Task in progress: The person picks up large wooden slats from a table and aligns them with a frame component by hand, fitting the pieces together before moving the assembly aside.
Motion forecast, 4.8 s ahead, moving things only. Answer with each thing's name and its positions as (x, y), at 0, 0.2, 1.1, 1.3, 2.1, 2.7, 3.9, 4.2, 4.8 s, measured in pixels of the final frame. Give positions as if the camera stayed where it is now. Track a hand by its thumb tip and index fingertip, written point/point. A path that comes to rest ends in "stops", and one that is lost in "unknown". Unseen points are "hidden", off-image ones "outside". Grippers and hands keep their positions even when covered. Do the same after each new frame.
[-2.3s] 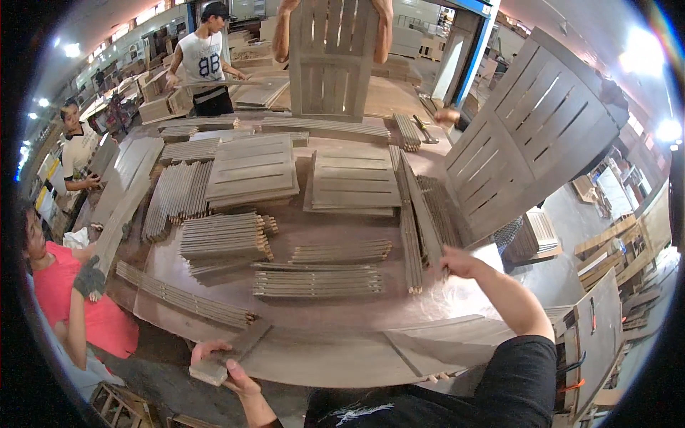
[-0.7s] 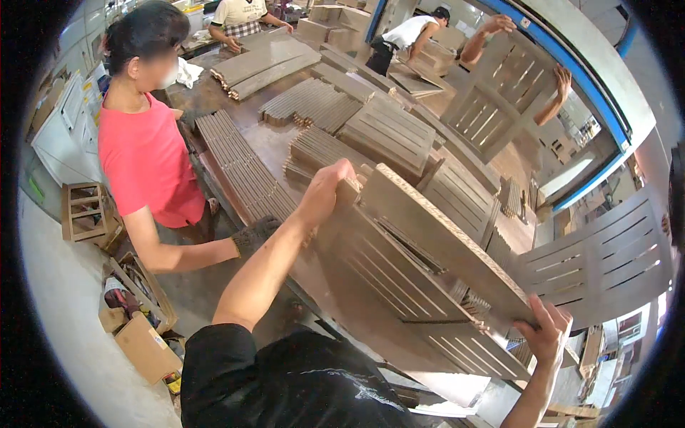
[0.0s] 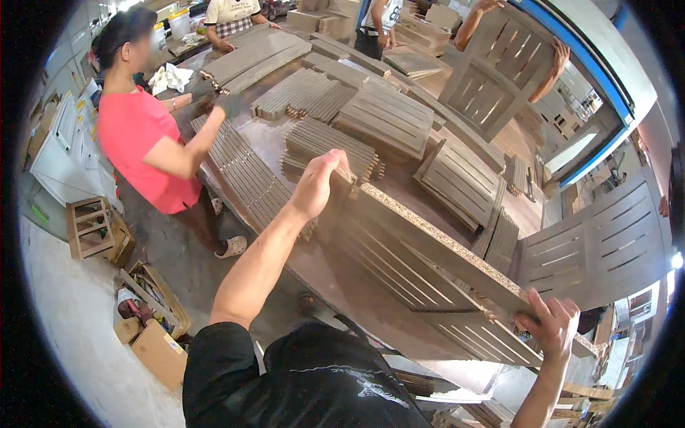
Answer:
slatted wooden door panel: (428, 294) (421, 293) (427, 284) (425, 284) (460, 308) (477, 304) (483, 300) (428, 309) (542, 325)
long wooden side slat: (455, 255) (446, 249) (438, 247) (443, 252) (492, 292) (494, 278) (505, 278) (494, 294) (544, 271)
left hand: (335, 151)/(344, 175) (334, 154)/(341, 175) (335, 149)/(343, 168) (339, 147)/(346, 168) (454, 277)/(465, 252) (463, 266)/(468, 245) (479, 275)/(486, 255) (485, 304)/(497, 288) (527, 302)/(540, 270)
right hand: (521, 320)/(534, 290) (513, 322)/(524, 291) (495, 316)/(505, 285) (498, 312)/(509, 279) (457, 303)/(492, 310) (607, 297)/(618, 288) (493, 336)/(497, 332) (436, 345)/(431, 341) (568, 375)/(568, 355)

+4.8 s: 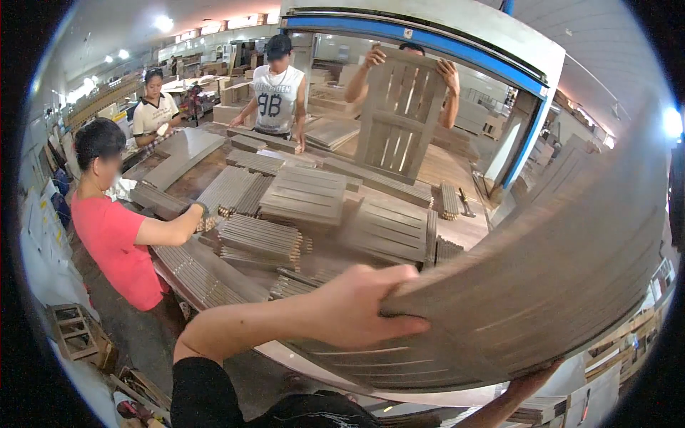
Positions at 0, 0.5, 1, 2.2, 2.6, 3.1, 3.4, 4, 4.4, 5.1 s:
slatted wooden door panel: (492, 337) (397, 253) (445, 254) (287, 204) (214, 225) (226, 205) (363, 244) (441, 250) (446, 266) (414, 279)
long wooden side slat: (471, 289) (271, 210) (342, 242) (202, 158) (177, 179) (169, 174) (249, 211) (338, 220) (335, 224) (283, 236)
short wooden end rail: (467, 283) (467, 283) (467, 283) (467, 283) (467, 283) (464, 292) (463, 341) (626, 330) (593, 61) (494, 46)
left hand: (418, 334)/(424, 301) (270, 251)/(275, 244) (311, 283)/(323, 270) (209, 202)/(224, 191) (187, 204)/(200, 192) (176, 208)/(191, 195) (247, 219)/(263, 212) (313, 247)/(321, 267) (353, 143)/(368, 142) outside/(374, 0)
right hand: (566, 358)/(560, 339) (492, 331)/(503, 304) (527, 319)/(524, 302) (463, 340)/(458, 340) (462, 325)/(462, 324) (459, 328)/(463, 330) (455, 359)/(468, 352) (633, 332)/(634, 320) unknown

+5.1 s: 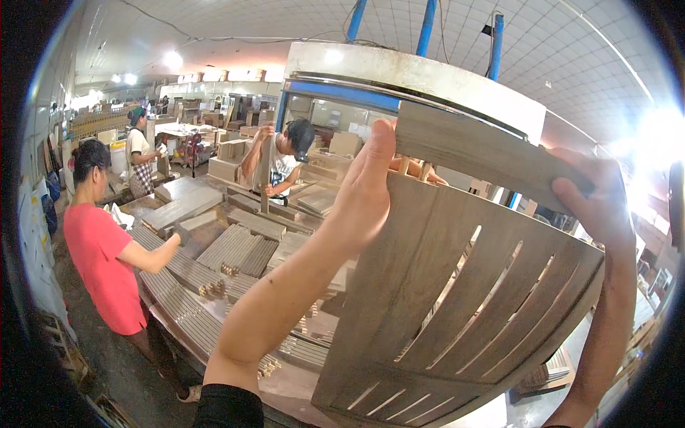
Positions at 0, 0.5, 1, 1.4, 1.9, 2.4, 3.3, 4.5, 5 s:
slatted wooden door panel: (455, 316) (454, 311) (450, 298) (474, 327) (500, 336) (504, 327) (530, 299) (474, 293) (467, 309)
long wooden side slat: (362, 300) (362, 296) (363, 284) (365, 300) (390, 332) (415, 323) (472, 300) (368, 269) (369, 296)
short wooden end rail: (492, 152) (484, 159) (481, 167) (487, 172) (547, 181) (543, 183) (543, 203) (498, 184) (524, 201)
left hand: (373, 115)/(425, 128) (400, 101)/(425, 101) (394, 113)/(415, 111) (381, 105)/(401, 109) (603, 203)/(558, 172) (591, 192)/(541, 176) (579, 194)/(536, 178) (359, 104)/(411, 109) (400, 193)/(415, 177)
right hand: (555, 185)/(555, 155) (548, 189)/(551, 161) (545, 191)/(549, 166) (575, 205)/(582, 166) (612, 260)/(608, 244) (593, 256)/(592, 239) (636, 240)/(628, 217) (641, 245)/(629, 220) (635, 219)/(623, 217)

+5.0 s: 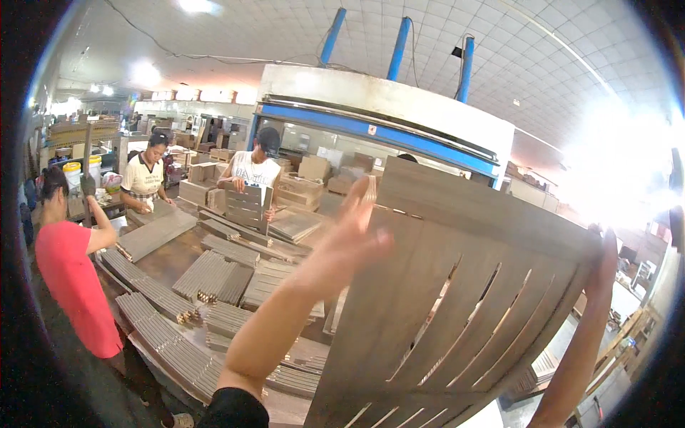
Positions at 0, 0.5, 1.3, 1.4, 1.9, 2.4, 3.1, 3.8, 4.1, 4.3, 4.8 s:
slatted wooden door panel: (449, 326) (469, 328) (460, 348) (450, 343) (459, 349) (467, 335) (470, 349) (455, 363) (446, 394) outside hidden
long wooden side slat: (351, 321) (393, 319) (402, 334) (399, 328) (397, 333) (367, 320) (395, 342) (395, 345) (370, 327) (403, 389) hidden
short wooden end rail: (498, 219) (526, 224) (538, 235) (506, 225) (532, 236) (496, 229) (529, 236) (523, 228) (557, 329) (562, 407) hidden
left hand: (383, 223)/(394, 206) (428, 284)/(425, 268) (437, 299)/(432, 285) (430, 286)/(427, 280) (434, 298)/(430, 283) (396, 299)/(389, 263) (422, 309)/(425, 291) (401, 341)/(406, 341) (378, 324)/(393, 311) (392, 399)/(402, 387) unknown
right hand: (609, 224)/(596, 223) (581, 133)/(570, 130) (469, 126)/(473, 129) (415, 133)/(448, 137) (558, 108)/(562, 106) (553, 194)/(555, 175) (617, 157)/(611, 145) (567, 260)/(585, 224) (624, 340)/(647, 316) unknown

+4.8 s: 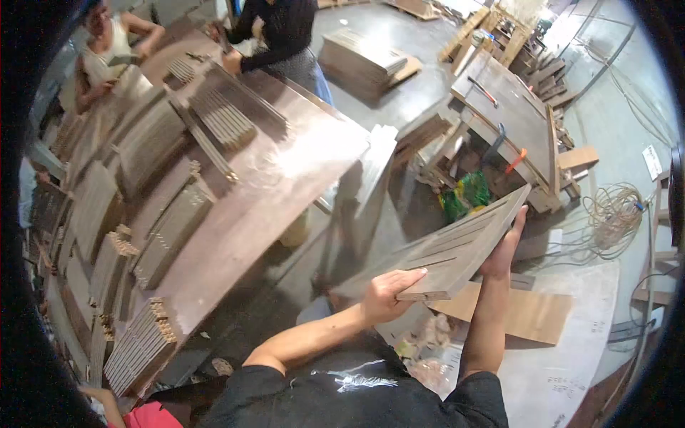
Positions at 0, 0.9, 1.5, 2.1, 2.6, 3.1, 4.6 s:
slatted wooden door panel: (439, 257) (419, 203) (377, 188) stops
long wooden side slat: (391, 291) (425, 229) (385, 189) hidden hidden hidden hidden
short wooden end rail: (487, 241) (444, 186) (399, 150) hidden hidden hidden hidden
long wooden slat with dowels: hidden hidden (146, 365) (146, 365) (146, 365) (137, 369) (167, 138)
left hand: (415, 293)/(422, 271) (361, 304)/(354, 305) (355, 321)/(354, 322) (235, 317)/(233, 314) (170, 350)/(160, 346) (171, 349)/(167, 348) (177, 264)/(174, 255)
right hand: (525, 209)/(497, 189) (431, 212)/(432, 202) (396, 199)/(393, 197) (251, 260)/(248, 261) (192, 259)/(199, 267) (205, 290)/(210, 291) (228, 147)/(220, 124)

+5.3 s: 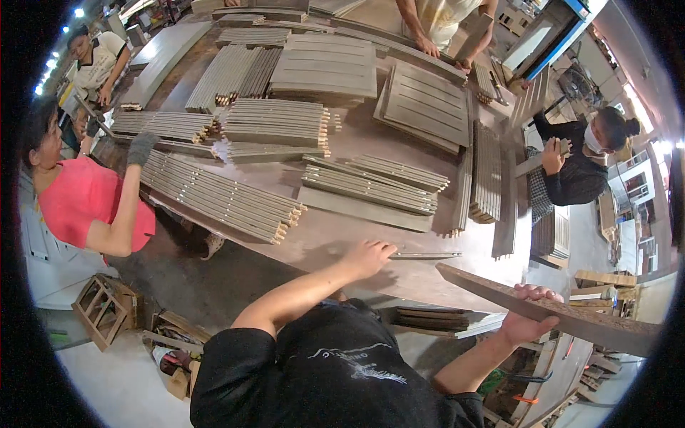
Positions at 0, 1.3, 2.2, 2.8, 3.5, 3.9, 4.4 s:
long wooden slat with dowels: (551, 314) (537, 307) (441, 197) (389, 175) (303, 168) (384, 276) (378, 159)
short wooden rail with drilled edge: (407, 256) (394, 256) (386, 248) (384, 248) (398, 249) (399, 259) (480, 324)
left hand: (388, 257)/(390, 248) (344, 254)/(343, 239) (329, 241)/(330, 233) (332, 244)/(331, 229) (376, 246)/(359, 231) (338, 251)/(354, 270) (368, 237)/(379, 230)
right hand: (553, 325)/(548, 294) (555, 327)/(545, 294) (481, 200)/(443, 178) (375, 200)/(370, 179) (413, 211)/(390, 185) (560, 309)/(570, 214) (552, 333)/(558, 319)

